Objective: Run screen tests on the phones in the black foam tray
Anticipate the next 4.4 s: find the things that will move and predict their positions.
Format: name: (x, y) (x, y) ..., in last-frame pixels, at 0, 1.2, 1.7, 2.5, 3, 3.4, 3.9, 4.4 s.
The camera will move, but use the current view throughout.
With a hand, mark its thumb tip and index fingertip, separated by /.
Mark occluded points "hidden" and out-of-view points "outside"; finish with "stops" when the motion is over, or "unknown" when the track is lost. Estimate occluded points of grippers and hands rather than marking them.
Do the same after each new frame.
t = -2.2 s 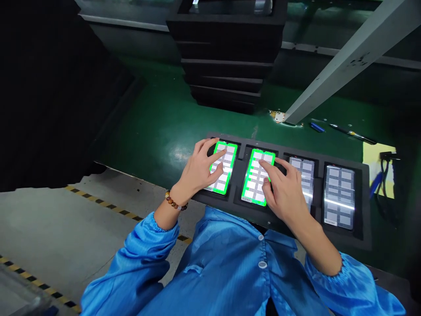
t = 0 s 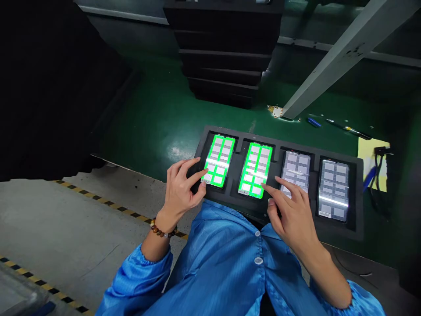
left hand: (203, 180)/(208, 172) (219, 174)/(224, 162) (227, 170)/(231, 159) (221, 156)/(226, 146) (211, 155)/(216, 144) (226, 162)/(231, 149) (214, 161)/(219, 152) (206, 156)/(206, 142)
right hand: (272, 201)/(262, 184) (261, 185)/(252, 169) (259, 177)/(250, 163) (263, 167)/(254, 155) (313, 174)/(305, 160) (306, 171)/(298, 158) (307, 173)/(298, 160) (303, 168)/(294, 156)

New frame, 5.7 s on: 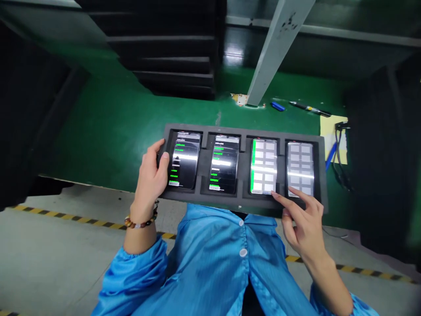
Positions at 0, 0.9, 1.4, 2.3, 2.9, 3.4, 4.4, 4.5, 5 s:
right hand: (286, 212)/(272, 195) (273, 206)/(272, 182) (273, 185)/(274, 163) (263, 160)/(256, 141) (271, 182)/(262, 161) (267, 204)/(256, 183) (264, 188)/(255, 170) (264, 186)/(256, 168) (270, 178)/(264, 161)

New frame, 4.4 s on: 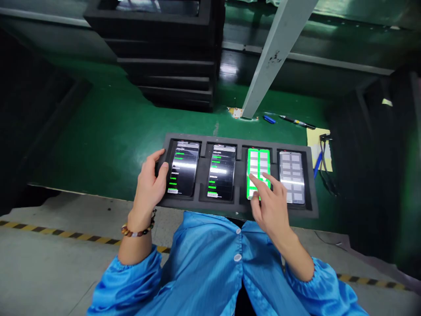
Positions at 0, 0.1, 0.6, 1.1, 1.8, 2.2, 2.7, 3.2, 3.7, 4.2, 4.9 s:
right hand: (259, 194)/(251, 177) (260, 193)/(252, 175) (264, 185)/(258, 169) (263, 175)/(259, 159) (289, 165)/(282, 152) (292, 208)/(282, 190) (296, 217)/(287, 197) (312, 220)/(305, 202) (313, 213)/(306, 194) (311, 178)/(303, 163) (292, 165)/(283, 150)

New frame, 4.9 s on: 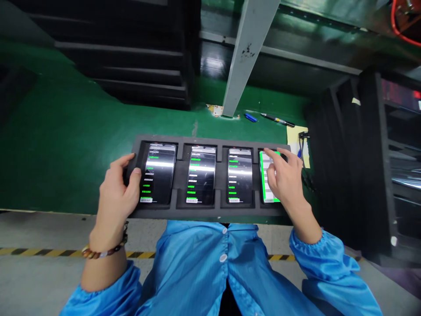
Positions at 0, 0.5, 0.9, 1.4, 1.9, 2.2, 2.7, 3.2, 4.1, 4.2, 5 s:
black foam tray with four phone slots: (221, 177) (221, 177) (220, 177) (220, 176) (221, 176) (221, 176) (221, 177) (220, 177) (223, 167) stops
left hand: (139, 170)/(132, 154) (139, 170)/(131, 154) (140, 170)/(132, 153) (140, 170)/(132, 154) (139, 170)/(132, 154) (139, 170)/(132, 154) (139, 170)/(131, 154) (138, 170)/(132, 154) (141, 156)/(145, 144) (142, 155)/(150, 149) (185, 159)/(194, 150)
right hand: (272, 166)/(263, 150) (279, 168)/(270, 154) (284, 206)/(274, 187) (279, 210)/(268, 192) (278, 200)/(269, 182) (276, 195)/(268, 178) (273, 189)/(266, 171) (274, 177)/(269, 161) (292, 170)/(282, 158) (291, 171)/(278, 162) (271, 167)/(261, 156)

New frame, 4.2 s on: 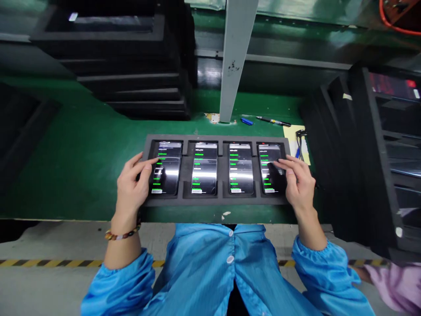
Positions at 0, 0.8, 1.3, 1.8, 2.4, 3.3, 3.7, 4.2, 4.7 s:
left hand: (149, 163)/(155, 157) (187, 164)/(195, 156) (176, 167)/(184, 158) (174, 172)/(180, 157) (187, 173)/(195, 160) (181, 167)/(188, 155) (154, 167)/(159, 155) (154, 168)/(159, 158) (155, 168)/(160, 159)
right hand: (288, 168)/(276, 161) (268, 166)/(258, 157) (274, 168)/(264, 158) (271, 178)/(260, 163) (266, 173)/(255, 159) (287, 170)/(277, 156) (285, 168)/(277, 154) (286, 171)/(274, 163) (282, 168)/(275, 155)

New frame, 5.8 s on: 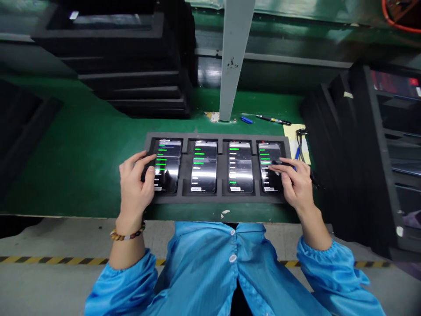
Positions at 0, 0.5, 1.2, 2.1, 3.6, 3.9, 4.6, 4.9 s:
black smartphone: (204, 166) (204, 166) (204, 166) (204, 166) (203, 168) (195, 164) (198, 170) (197, 169)
black smartphone: (240, 166) (240, 166) (240, 166) (240, 166) (240, 167) (254, 167) (239, 169) (239, 169)
left hand: (153, 166)/(158, 156) (151, 167)/(156, 157) (159, 171)/(147, 153) (165, 177)/(168, 163) (217, 170)/(209, 143) (203, 166)/(192, 135) (194, 169)/(187, 147) (158, 192)/(156, 182)
right hand: (282, 174)/(270, 168) (237, 174)/(225, 162) (278, 178)/(269, 164) (222, 174)/(214, 162) (224, 164)/(243, 133) (239, 160)/(261, 127) (262, 181)/(260, 163) (263, 204)/(256, 188)

